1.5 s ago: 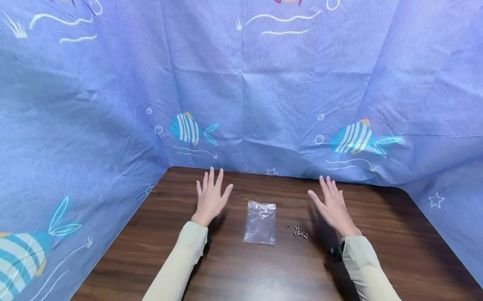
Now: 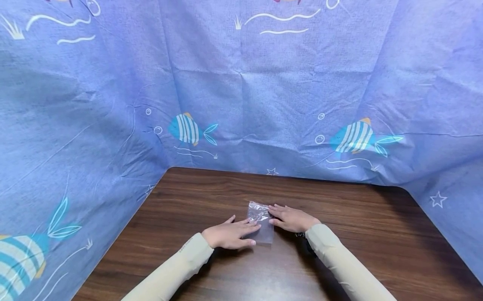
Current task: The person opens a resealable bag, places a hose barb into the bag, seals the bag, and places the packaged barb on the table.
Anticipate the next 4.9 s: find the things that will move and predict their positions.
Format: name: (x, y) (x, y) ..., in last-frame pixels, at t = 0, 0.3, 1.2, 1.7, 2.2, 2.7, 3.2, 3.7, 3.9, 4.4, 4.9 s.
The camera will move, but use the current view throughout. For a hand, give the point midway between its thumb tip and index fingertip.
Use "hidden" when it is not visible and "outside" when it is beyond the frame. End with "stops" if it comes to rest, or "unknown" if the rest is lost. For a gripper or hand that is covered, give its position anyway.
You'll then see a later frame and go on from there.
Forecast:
clear resealable plastic bag: (260, 222) (258, 220) (256, 215) (255, 215) (256, 216) (256, 217) (251, 216) (251, 215) stops
left hand: (258, 237) (256, 232) (251, 221) (250, 219) (249, 218) (257, 212) (268, 212) (266, 216) stops
right hand: (270, 217) (271, 219) (272, 229) (269, 235) (268, 236) (271, 222) (276, 212) (271, 215) stops

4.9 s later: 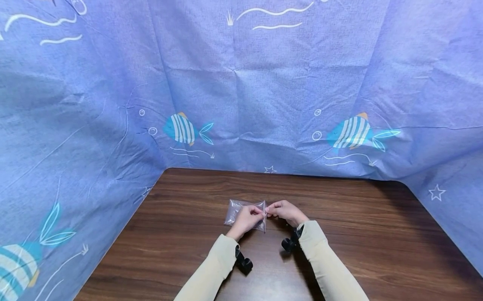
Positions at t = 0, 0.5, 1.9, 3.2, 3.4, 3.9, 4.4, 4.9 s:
clear resealable plastic bag: (245, 214) (245, 214) (246, 212) (258, 216) stops
left hand: (264, 217) (264, 218) (261, 213) (249, 213) (249, 216) (254, 214) (264, 209) (268, 213)
right hand: (266, 214) (266, 216) (266, 213) (280, 217) (281, 218) (281, 217) (279, 216) (278, 216)

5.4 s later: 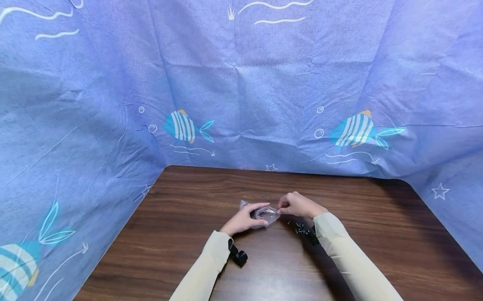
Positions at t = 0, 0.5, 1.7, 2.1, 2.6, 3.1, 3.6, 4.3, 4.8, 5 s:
small metal hose barb: (289, 222) (289, 222) (287, 223) (287, 223) (286, 221) (281, 213) (275, 210) (270, 208) hidden hidden
right hand: (280, 214) (288, 219) (289, 226) (289, 224) (289, 221) (283, 214) (277, 211) (273, 211) (281, 215) (287, 217)

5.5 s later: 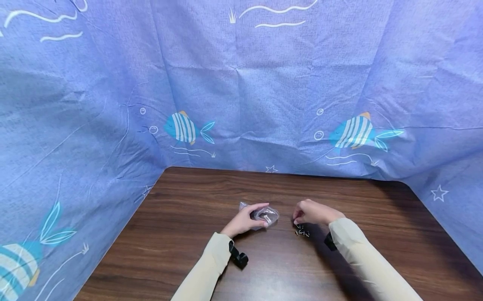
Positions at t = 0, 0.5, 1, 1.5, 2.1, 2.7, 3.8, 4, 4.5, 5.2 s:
small metal hose barb: (296, 226) (296, 226) (296, 226) (296, 226) (294, 221) (288, 215) (273, 209) (272, 209) hidden hidden
right hand: (296, 224) (297, 228) (298, 228) (299, 227) (297, 221) (291, 215) (275, 212) (275, 212) (284, 216) (300, 223)

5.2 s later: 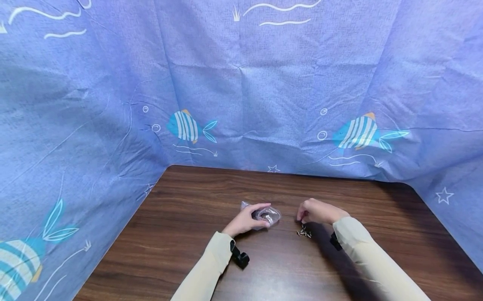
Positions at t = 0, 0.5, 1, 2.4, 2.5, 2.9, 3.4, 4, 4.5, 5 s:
small metal hose barb: (303, 226) (303, 225) (300, 224) (291, 214) (288, 212) (282, 210) (277, 209) (276, 208) hidden hidden
right hand: (302, 223) (304, 227) (302, 227) (294, 215) (292, 214) (285, 212) (280, 212) (278, 211) (280, 213) (292, 218)

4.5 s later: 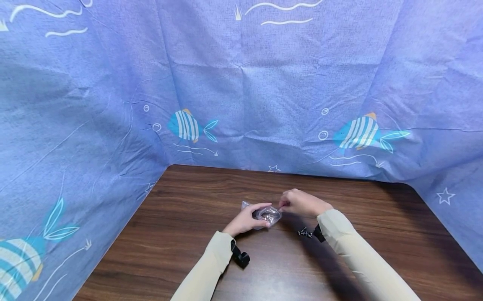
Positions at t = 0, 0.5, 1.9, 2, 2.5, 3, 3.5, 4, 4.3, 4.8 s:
small metal hose barb: hidden (305, 229) (304, 229) (304, 229) (304, 227) (298, 222) (293, 217) (287, 213) (283, 211) (279, 208)
right hand: (281, 213) (293, 218) (307, 231) (307, 231) (306, 229) (300, 222) (295, 217) (290, 214) (285, 212) (280, 211)

